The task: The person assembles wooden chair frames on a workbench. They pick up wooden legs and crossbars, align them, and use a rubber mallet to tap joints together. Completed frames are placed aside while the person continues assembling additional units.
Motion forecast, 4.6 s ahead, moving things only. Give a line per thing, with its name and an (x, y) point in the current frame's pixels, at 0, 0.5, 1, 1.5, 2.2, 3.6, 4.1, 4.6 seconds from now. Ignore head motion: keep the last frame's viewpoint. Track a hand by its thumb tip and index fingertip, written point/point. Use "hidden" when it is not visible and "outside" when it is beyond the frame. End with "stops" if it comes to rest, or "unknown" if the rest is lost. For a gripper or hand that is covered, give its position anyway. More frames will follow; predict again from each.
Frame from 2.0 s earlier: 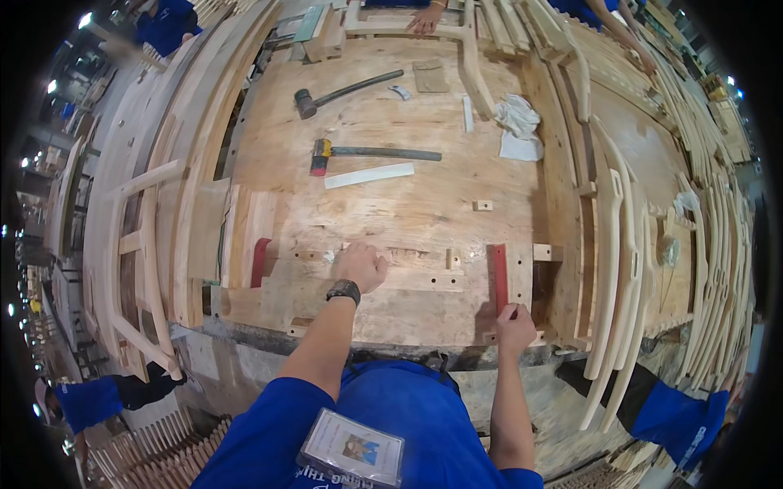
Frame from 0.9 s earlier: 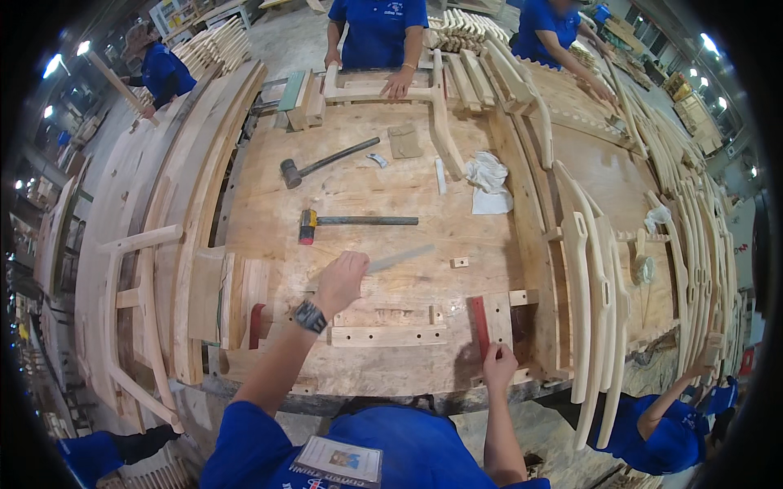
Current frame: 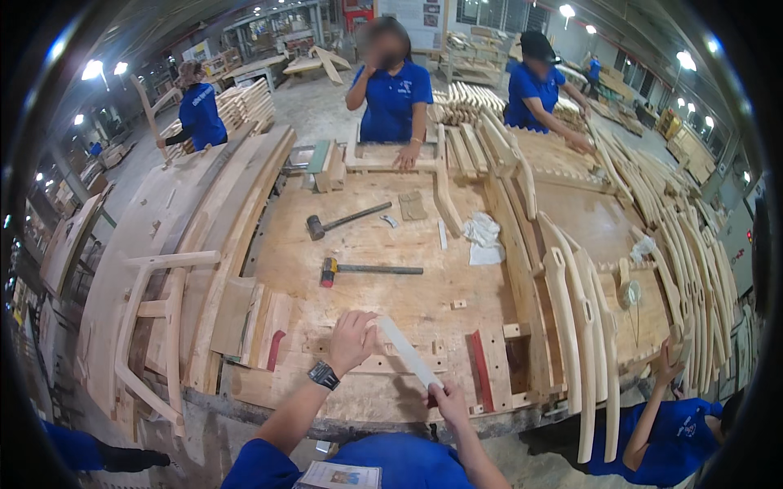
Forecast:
thin pale wooden strip: (407, 352) (406, 353) (408, 366) (396, 337) (444, 146) (380, 293) stops
left hand: (375, 329)/(375, 318) (362, 348)/(362, 337) (366, 346)/(364, 338) (365, 349)/(364, 343) (372, 364)/(371, 358) (371, 353)/(370, 351) stops
right hand: (430, 385)/(425, 390) (415, 388)/(409, 390) (421, 399)/(416, 405) (410, 376)/(405, 384) (436, 175)/(430, 182) (388, 318)/(387, 331) stops

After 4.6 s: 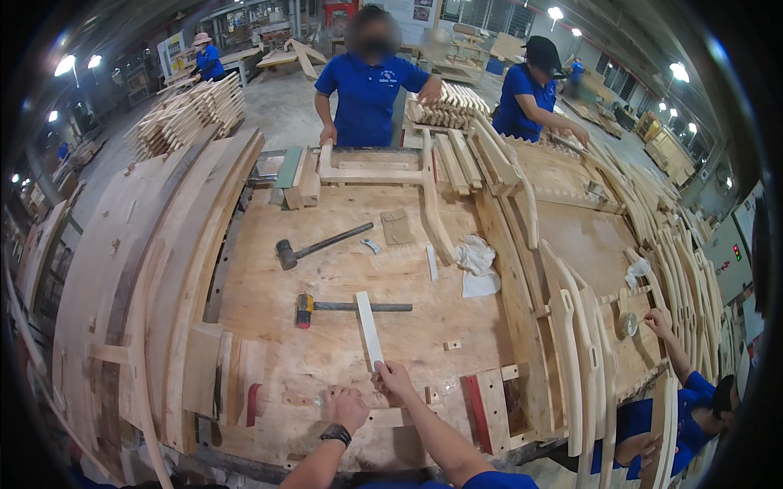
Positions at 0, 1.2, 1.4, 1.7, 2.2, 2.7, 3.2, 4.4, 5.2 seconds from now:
thin pale wooden strip: (369, 334) (366, 205) (378, 268) (400, 335) stops
right hand: (376, 360)/(375, 373) (368, 230)/(363, 240) (381, 303)/(375, 314) (400, 371)/(398, 380) (399, 363)/(398, 373) (399, 364)/(396, 374) (401, 364)/(397, 375) stops

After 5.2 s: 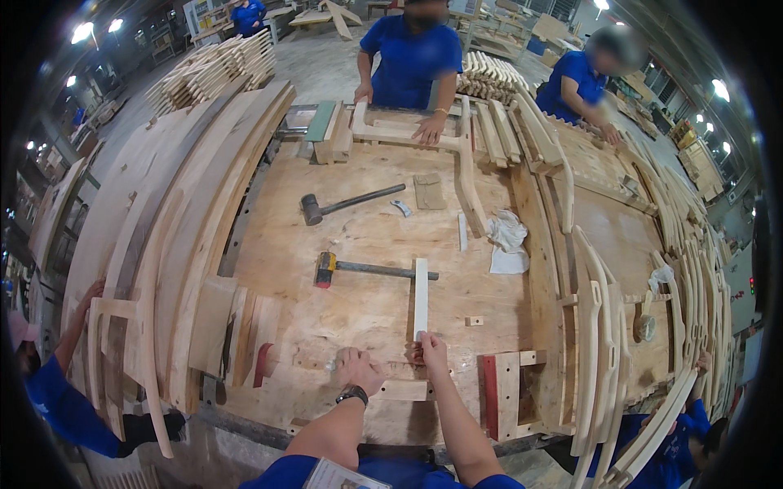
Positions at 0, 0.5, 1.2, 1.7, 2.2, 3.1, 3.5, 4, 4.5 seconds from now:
thin pale wooden strip: (421, 300) (417, 300) (510, 333) (494, 325) (457, 302) (447, 320) (434, 326) (413, 291) (413, 291)
right hand: (422, 329)/(416, 339) (424, 331)/(419, 339) (460, 385)/(453, 387) (449, 376)/(442, 385) (442, 381)/(435, 389) (449, 365)/(443, 374) (439, 374)/(438, 385) (418, 319)/(413, 325) (416, 316)/(415, 321)

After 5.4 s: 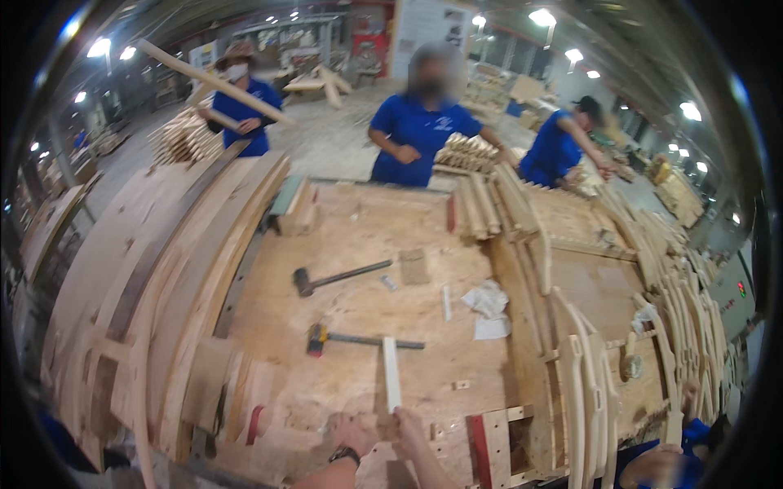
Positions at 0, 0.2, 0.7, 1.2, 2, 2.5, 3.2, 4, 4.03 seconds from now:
thin pale wooden strip: (391, 375) (395, 370) (430, 312) (456, 256) (412, 361) (394, 374) (396, 368) (411, 355) (405, 359)
right hand: (394, 404)/(390, 413) (395, 396)/(391, 406) (435, 327)/(430, 342) (436, 301)/(429, 310) (400, 394)/(394, 400) (397, 402)/(392, 411) (402, 394)/(395, 404) (410, 384)/(407, 394) (406, 383)/(403, 393)

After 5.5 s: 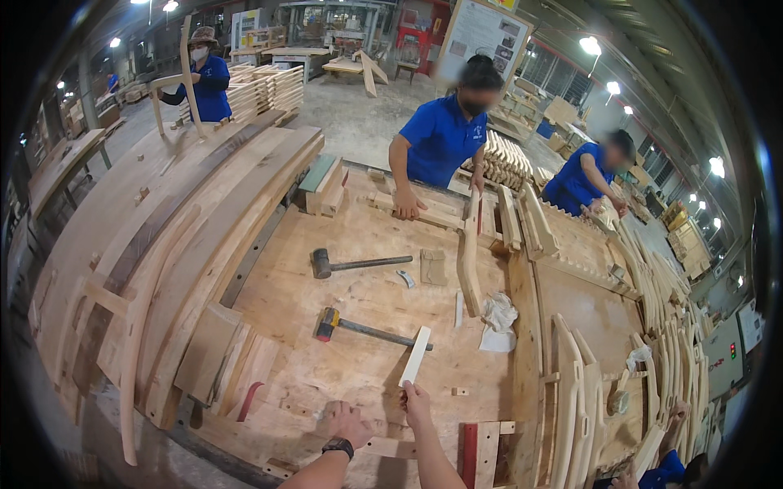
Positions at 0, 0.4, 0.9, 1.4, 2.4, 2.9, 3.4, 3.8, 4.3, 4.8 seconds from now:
thin pale wooden strip: (415, 357) (414, 369) (407, 369) (390, 377) (430, 347) (412, 357) (443, 294) (399, 350) (387, 333) (387, 333)
right hand: (406, 381)/(400, 387) (405, 400)/(400, 406) (405, 389)/(398, 394) (390, 402)/(384, 409) (436, 352)/(429, 362) (405, 381)/(399, 394) (425, 352)/(415, 364) (402, 381)/(394, 392) (407, 383)/(391, 390) (432, 459)/(427, 458)

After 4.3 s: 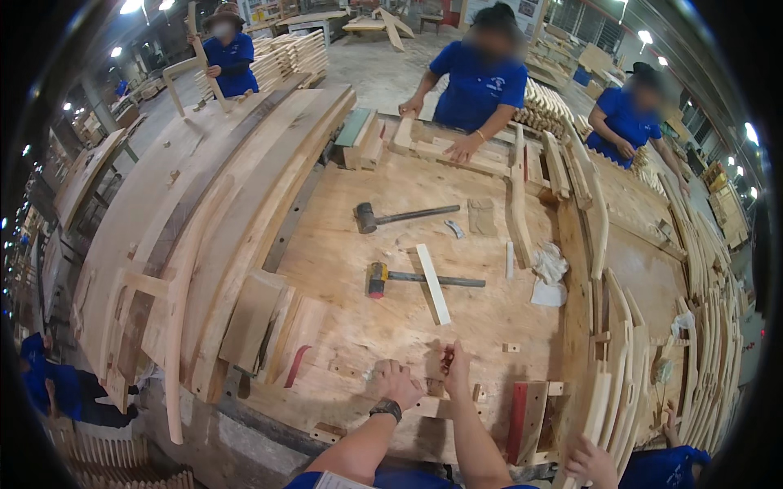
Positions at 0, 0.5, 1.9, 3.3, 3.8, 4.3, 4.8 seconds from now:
wooden crossbar: hidden (546, 433) (555, 402) (416, 385) (449, 394) (433, 393) (431, 399)
curved wooden chair legs: (598, 410) (598, 410) (598, 410) (598, 410) (598, 410) (618, 376) (551, 343)
left hand: (415, 382)/(407, 372) (408, 376)/(403, 371) (406, 375)/(399, 370) (454, 395)/(455, 383) (435, 377)/(426, 374) (438, 378)/(436, 371) (549, 428)/(545, 392)
right hand: (458, 338)/(442, 346) (481, 420)/(476, 419) (535, 419)/(561, 408) (436, 392)/(440, 371) (519, 448)/(523, 443) (598, 431)/(609, 427) (514, 451)/(536, 433)

